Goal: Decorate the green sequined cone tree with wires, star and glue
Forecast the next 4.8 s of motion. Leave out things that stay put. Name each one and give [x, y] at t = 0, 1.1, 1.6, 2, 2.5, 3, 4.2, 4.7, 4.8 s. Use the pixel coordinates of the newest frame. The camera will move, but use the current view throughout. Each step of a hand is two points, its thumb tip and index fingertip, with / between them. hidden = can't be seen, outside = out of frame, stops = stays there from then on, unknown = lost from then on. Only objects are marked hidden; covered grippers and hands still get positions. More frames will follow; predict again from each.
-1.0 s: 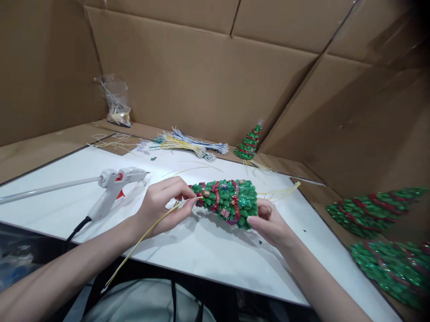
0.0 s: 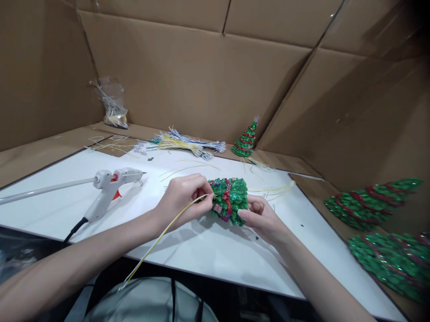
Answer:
yellow light wire: [163, 233] [168, 234] [162, 229] [191, 194] [202, 188] [180, 193] [194, 178] [191, 177] [190, 175]
left hand: [208, 196]/[211, 200] [210, 198]/[210, 201] [209, 196]/[213, 199] [211, 194]/[218, 190] [210, 194]/[217, 190] [205, 195]/[202, 199] [205, 195]/[207, 198] stops
right hand: [236, 212]/[234, 213] [229, 210]/[222, 210] [230, 209]/[223, 208] [229, 210]/[218, 204] [233, 214]/[220, 207] [242, 201]/[242, 208] [238, 187]/[241, 204] [226, 197]/[230, 204] [226, 198]/[229, 204]

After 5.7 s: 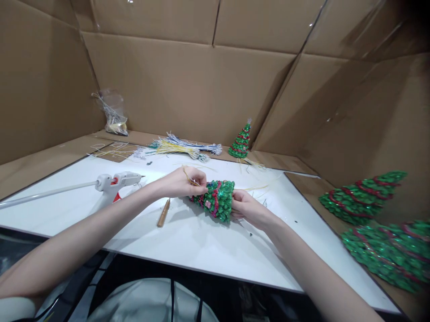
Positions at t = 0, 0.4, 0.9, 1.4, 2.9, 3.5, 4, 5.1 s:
yellow light wire: [189, 177] [192, 180] [190, 185] [201, 181] [193, 171] [197, 171] [199, 171] [201, 170]
left hand: [206, 191]/[203, 194] [210, 189]/[206, 192] [210, 190]/[205, 193] [211, 191]/[204, 193] [207, 185]/[203, 183] [209, 184]/[202, 185] stops
right hand: [219, 197]/[218, 204] [221, 197]/[222, 204] [219, 197]/[214, 201] [220, 198]/[218, 202] [234, 181]/[232, 202] [233, 181]/[241, 205] [234, 182]/[241, 202] [234, 183]/[244, 202]

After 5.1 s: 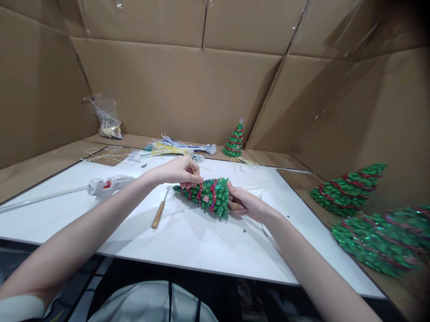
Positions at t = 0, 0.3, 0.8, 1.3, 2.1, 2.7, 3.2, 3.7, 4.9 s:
yellow light wire: [193, 170] [197, 172] [195, 171] [199, 176] [235, 211] [233, 215] [236, 221] [241, 224] [245, 225]
left hand: [204, 183]/[194, 187] [208, 188]/[199, 191] [203, 180]/[191, 185] [209, 186]/[195, 191] [207, 186]/[193, 189] [195, 185]/[188, 188] [192, 184]/[191, 191] [194, 185]/[194, 191] [201, 187]/[195, 190]
right hand: [226, 181]/[237, 200] [225, 182]/[237, 200] [225, 182]/[237, 199] [225, 183]/[236, 202] [225, 184]/[236, 201] [224, 183]/[238, 201] [224, 183]/[238, 201] [225, 183]/[238, 202] [218, 200]/[219, 203]

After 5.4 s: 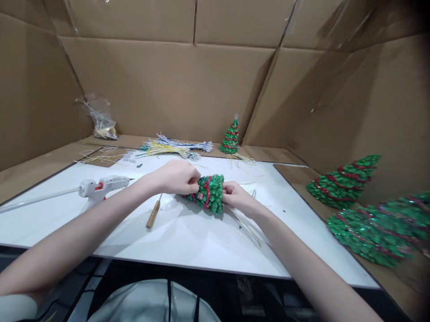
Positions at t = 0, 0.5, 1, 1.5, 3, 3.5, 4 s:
green sequined cone tree: [206, 192] [206, 196] [204, 197] [202, 199] [191, 200] stops
left hand: [193, 185]/[187, 188] [189, 193]/[182, 194] [186, 196]/[181, 199] [183, 199]/[179, 204] [145, 210]/[147, 208] [76, 228]/[70, 226] unknown
right hand: [213, 196]/[219, 199] [214, 202]/[222, 205] [211, 206]/[221, 210] [208, 210]/[219, 212] [205, 214]/[212, 217] [203, 214]/[211, 217] [199, 212]/[210, 214]

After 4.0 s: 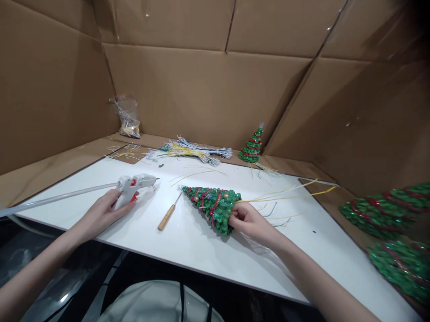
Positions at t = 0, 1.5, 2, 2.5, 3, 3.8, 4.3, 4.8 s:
right hand: [226, 220]/[237, 223] [217, 210]/[222, 213] stops

